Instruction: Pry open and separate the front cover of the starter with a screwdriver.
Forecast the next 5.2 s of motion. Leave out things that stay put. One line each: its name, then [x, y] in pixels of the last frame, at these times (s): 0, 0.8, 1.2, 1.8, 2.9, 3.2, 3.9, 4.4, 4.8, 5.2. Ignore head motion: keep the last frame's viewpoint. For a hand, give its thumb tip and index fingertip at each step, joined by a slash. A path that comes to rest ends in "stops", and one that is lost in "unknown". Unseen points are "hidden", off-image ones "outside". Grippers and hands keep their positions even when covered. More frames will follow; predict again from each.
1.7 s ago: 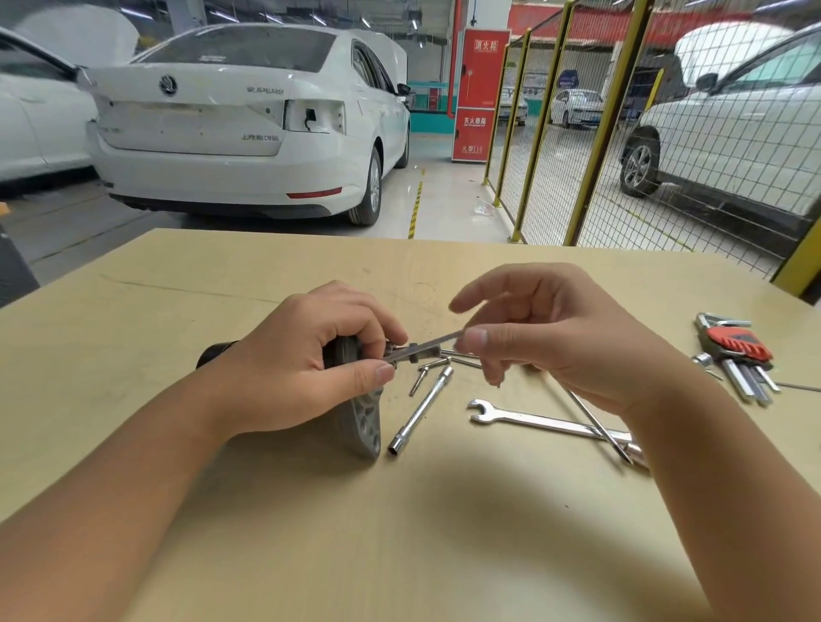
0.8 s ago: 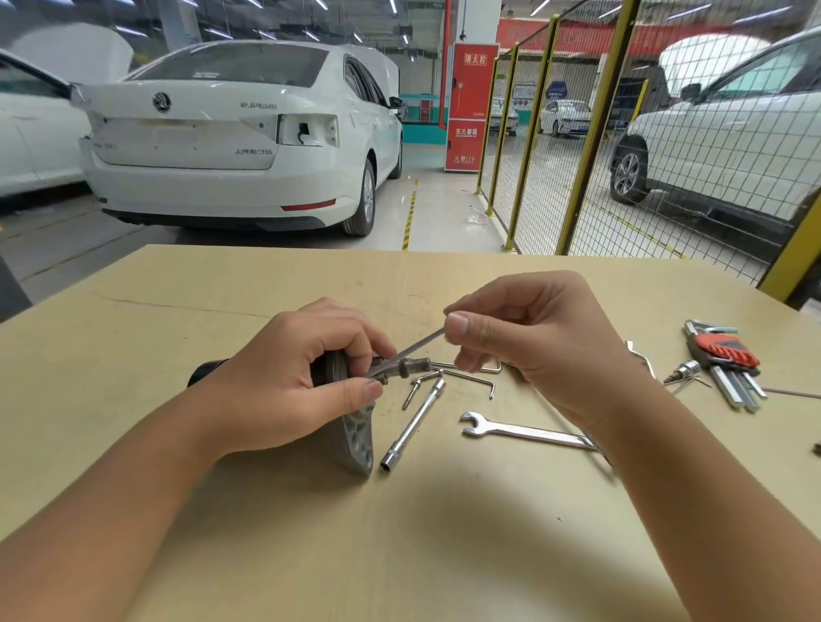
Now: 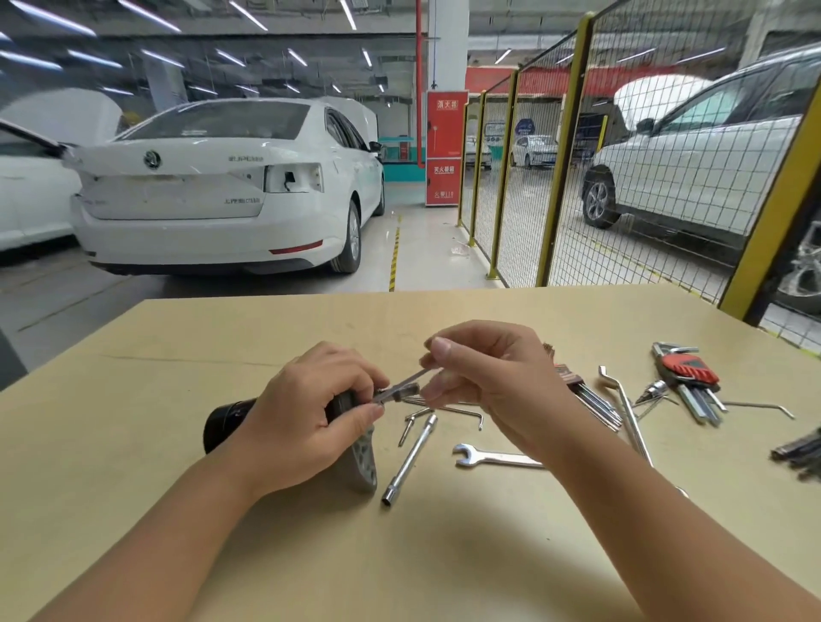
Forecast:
silver L-shaped hex key: [410, 380] [415, 378] [414, 381] [413, 374] [407, 391] [407, 388] [410, 381] [410, 389] [400, 406] [420, 383]
left hand: [380, 405]/[360, 409] [379, 401]/[373, 408] [377, 401]/[377, 409] [374, 404]/[366, 407] [375, 406]/[377, 410] [373, 408]/[369, 414] stops
right hand: [430, 345]/[422, 354] [434, 355]/[433, 370] [432, 371]/[429, 346] [446, 378]/[450, 373] [425, 382]/[418, 356] [422, 357]/[415, 385] [419, 376]/[432, 415] [422, 378]/[417, 388] [414, 393]/[405, 391] [437, 354]/[437, 365]

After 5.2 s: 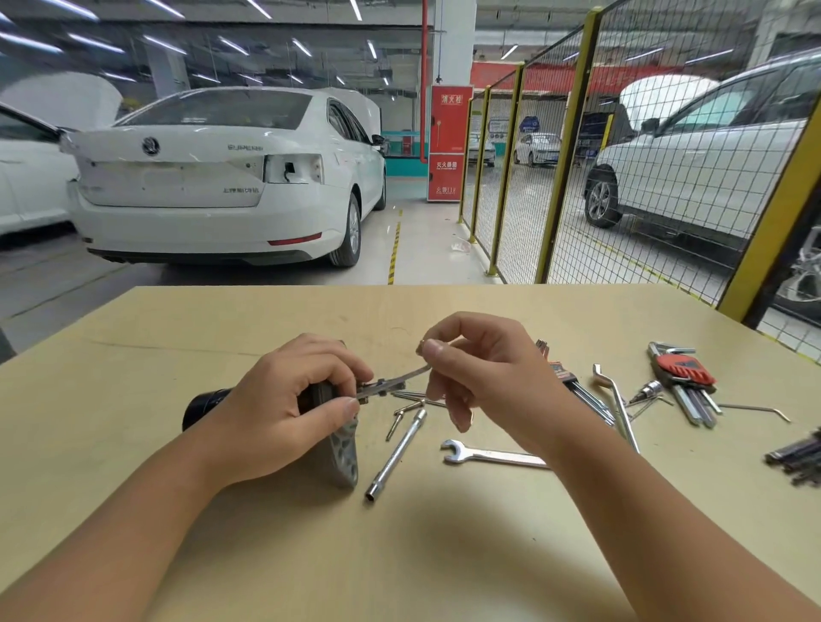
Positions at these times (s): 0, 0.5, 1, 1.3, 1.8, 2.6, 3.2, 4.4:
black starter motor body: [263, 413] [258, 415] [250, 418] [256, 418] [255, 416] [263, 410] [289, 384] [285, 384]
gray metal starter front cover: [337, 432] [334, 432] [328, 437] [335, 437] [333, 431] [331, 408] [341, 387] [337, 389]
silver L-shaped hex key: [407, 376] [395, 374] [396, 370] [402, 375] [398, 376] [387, 381] [362, 399] [358, 397]
left hand: [353, 401]/[351, 405] [356, 400]/[355, 404] [352, 400]/[346, 404] [359, 398]/[362, 406] [355, 395]/[357, 404] [356, 422]/[358, 363] [318, 396]/[339, 333] [310, 382]/[337, 337]
right hand: [425, 346]/[425, 358] [423, 345]/[415, 358] [426, 373]/[415, 351] [429, 379]/[418, 367] [421, 363]/[415, 332] [411, 371]/[405, 374] [374, 390]/[383, 402] [364, 393]/[383, 398]

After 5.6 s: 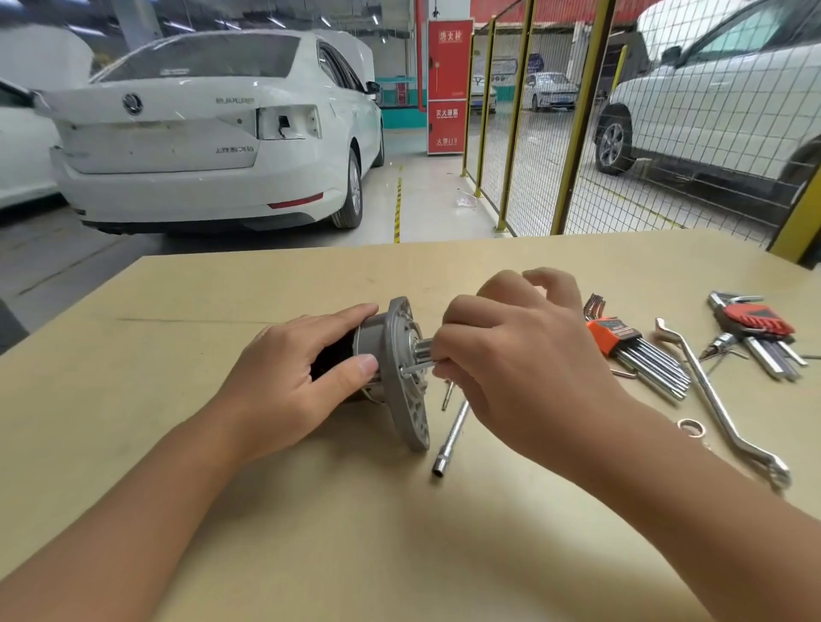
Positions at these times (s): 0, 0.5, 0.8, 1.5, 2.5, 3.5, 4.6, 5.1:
silver L-shaped hex key: [423, 365] [433, 365] [429, 365] [432, 366] [431, 364] [435, 338] [434, 363] [427, 329]
right hand: [453, 363]/[449, 370] [451, 358]/[457, 370] [444, 359]/[454, 363] [441, 365]/[453, 368] [450, 351]/[461, 366] [456, 334]/[447, 326] [410, 364]/[418, 366] [407, 366]/[416, 370]

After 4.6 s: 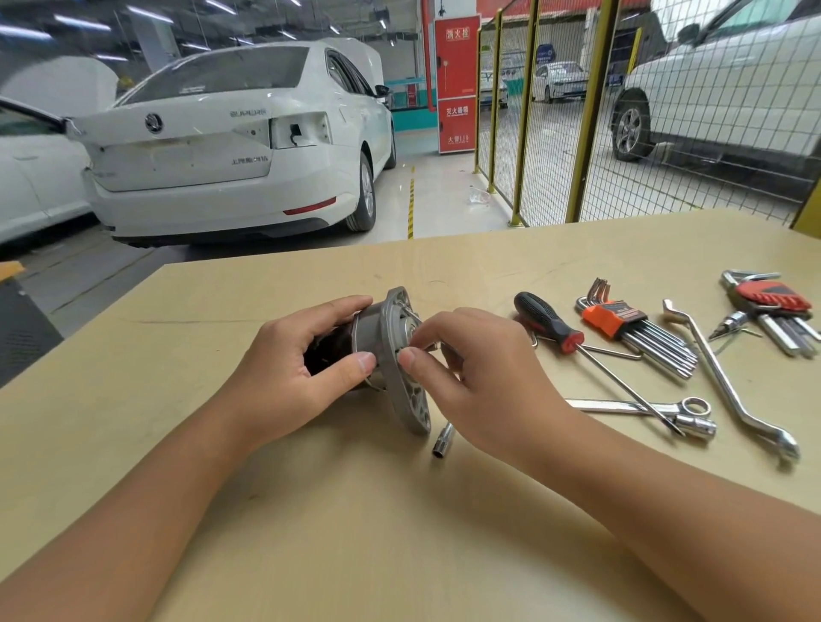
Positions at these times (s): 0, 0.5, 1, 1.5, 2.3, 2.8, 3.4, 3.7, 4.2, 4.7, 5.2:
silver L-shaped hex key: [430, 348] [421, 314] [419, 315] [416, 315] [437, 348] [437, 351] [438, 349] [439, 351] [436, 350] [437, 356] [432, 347]
right hand: [406, 349]/[414, 351] [402, 351]/[412, 355] [391, 342]/[410, 358] [402, 343]/[409, 354] [400, 341]/[409, 355] [406, 351]/[402, 354] [397, 341]/[409, 357] [403, 343]/[404, 348] [403, 347]/[404, 355] [397, 344]/[412, 364] [406, 350]/[412, 354]

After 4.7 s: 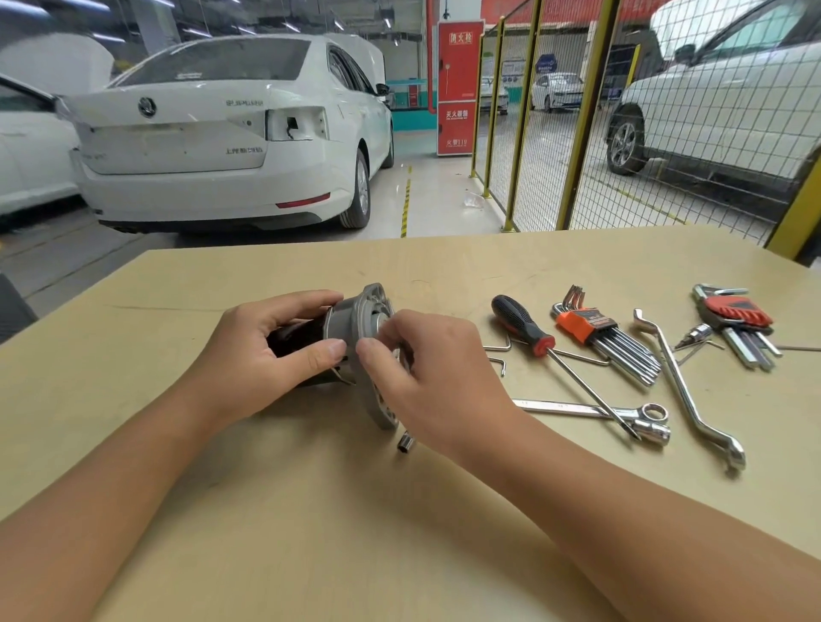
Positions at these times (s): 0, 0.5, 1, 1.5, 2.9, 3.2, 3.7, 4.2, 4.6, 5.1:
black starter motor body: [296, 340] [298, 342] [299, 341] [298, 343] [306, 353] [315, 354] [315, 350] [297, 320] [270, 302] [266, 351]
gray metal starter front cover: [359, 337] [361, 343] [361, 341] [361, 340] [365, 349] [364, 351] [362, 350] [336, 317] [289, 260] [318, 313]
silver L-shaped hex key: [404, 353] [401, 343] [404, 343] [401, 304] [404, 299] [466, 264] [429, 345] [432, 335] [435, 319] [426, 313]
silver socket-head bolt: hidden hidden hidden [382, 340] [377, 343] [435, 306] [418, 389] [400, 404] stops
left hand: [336, 350]/[342, 300] [336, 352]/[342, 300] [337, 351]/[343, 299] [338, 353]/[343, 301] [351, 377]/[346, 310] [354, 397]/[346, 291] [332, 393]/[332, 325] [306, 367]/[317, 315] [277, 312]/[265, 270] [252, 355]/[283, 330]
right hand: [366, 338]/[380, 359] [374, 345]/[380, 350] [374, 343]/[385, 356] [370, 340]/[391, 360] [391, 335]/[404, 345] [450, 293]/[454, 305] [427, 378]/[432, 377] [441, 351]/[429, 355] [440, 337]/[428, 346] [436, 333]/[416, 333]

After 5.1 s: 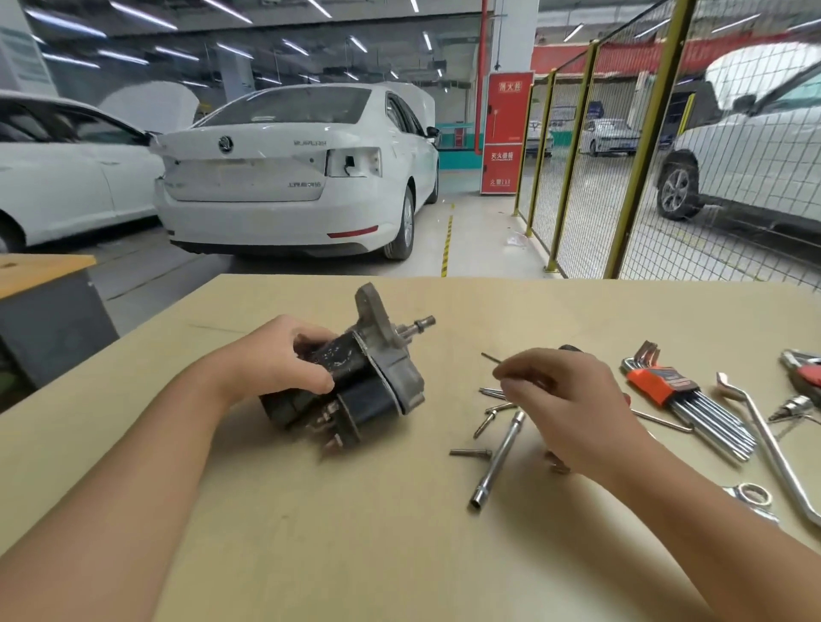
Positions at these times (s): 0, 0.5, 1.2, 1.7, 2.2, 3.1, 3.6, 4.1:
black starter motor body: [336, 385] [347, 411] [356, 408] [378, 388] [374, 393] [345, 387] [341, 366] [352, 361]
gray metal starter front cover: [387, 351] [397, 378] [399, 386] [417, 370] [415, 378] [467, 329] [458, 344] [474, 346]
silver L-shaped hex key: [495, 360] [505, 351] [466, 426] [462, 432] [474, 412] stops
left hand: [325, 388]/[352, 365] [412, 381]/[398, 346] [377, 447]/[404, 361] [402, 394]/[403, 335] [388, 451]/[397, 367] [342, 449]/[381, 335] [297, 409]/[377, 336] [369, 407]/[359, 314]
right hand: [508, 383]/[492, 382] [523, 351]/[507, 342] [476, 426]/[463, 423] [468, 430]/[457, 420] [411, 453]/[375, 322] [455, 372]/[453, 277] [448, 358]/[472, 300] [538, 359]/[543, 350]

